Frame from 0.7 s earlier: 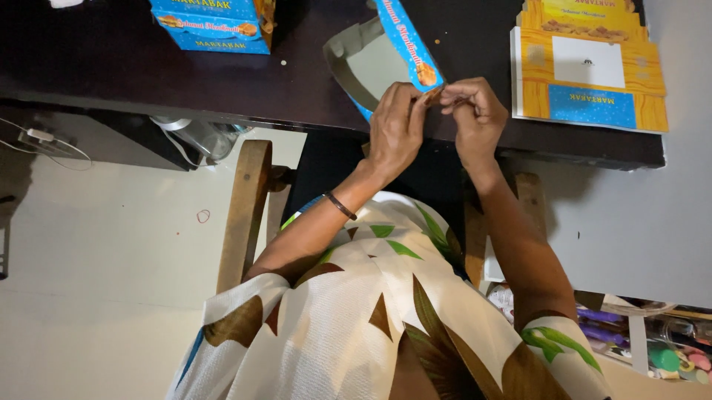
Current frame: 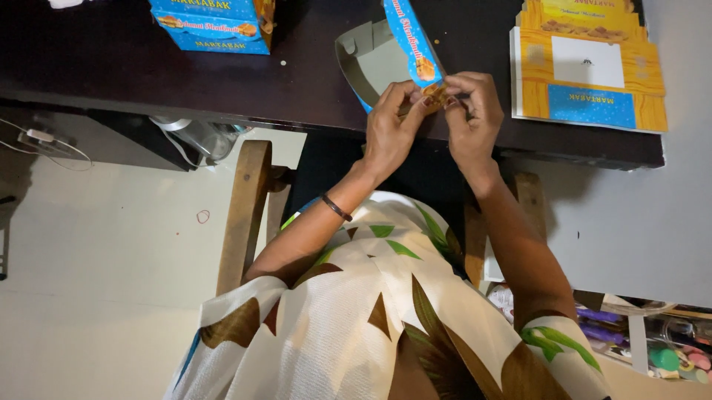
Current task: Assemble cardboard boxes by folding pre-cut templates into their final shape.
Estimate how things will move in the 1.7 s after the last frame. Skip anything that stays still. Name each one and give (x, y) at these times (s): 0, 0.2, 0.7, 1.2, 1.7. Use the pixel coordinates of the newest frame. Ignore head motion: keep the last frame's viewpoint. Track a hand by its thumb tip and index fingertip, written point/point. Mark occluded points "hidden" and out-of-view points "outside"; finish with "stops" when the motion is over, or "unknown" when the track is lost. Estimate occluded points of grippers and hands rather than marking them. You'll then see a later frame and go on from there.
blue and yellow cardboard box: (392, 60) (391, 60) (387, 61) (393, 66) (401, 95)
left hand: (423, 101)/(421, 97) (429, 100)/(423, 101) (427, 95)/(418, 108) (436, 113)/(440, 98) (366, 97)/(376, 85)
right hand: (454, 98)/(448, 85) (454, 97)/(447, 82) (454, 101)/(445, 83) (439, 93)/(453, 68) (477, 80)/(484, 49)

